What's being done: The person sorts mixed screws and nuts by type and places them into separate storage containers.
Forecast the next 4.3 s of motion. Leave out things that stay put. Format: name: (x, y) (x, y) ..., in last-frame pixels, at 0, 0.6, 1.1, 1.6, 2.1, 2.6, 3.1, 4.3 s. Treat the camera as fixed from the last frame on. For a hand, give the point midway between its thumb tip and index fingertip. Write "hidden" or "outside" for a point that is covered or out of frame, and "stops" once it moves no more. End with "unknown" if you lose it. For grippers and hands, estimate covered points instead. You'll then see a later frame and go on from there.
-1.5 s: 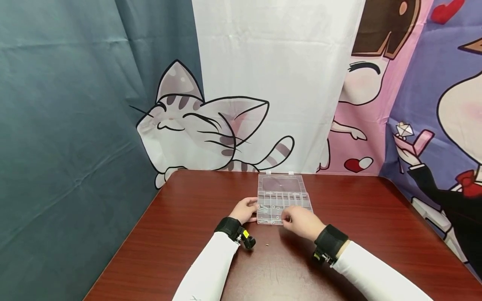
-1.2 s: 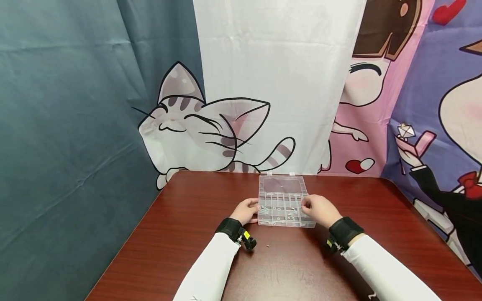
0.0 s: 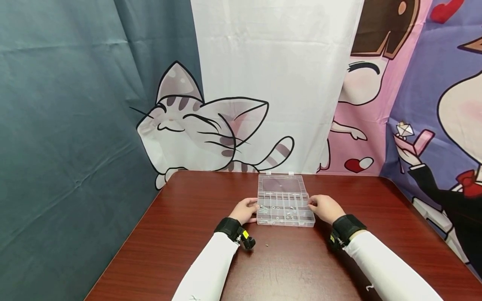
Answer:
right hand: (302, 208) (300, 209) (272, 232) (262, 247) (262, 246) (263, 244) (273, 228) (301, 206)

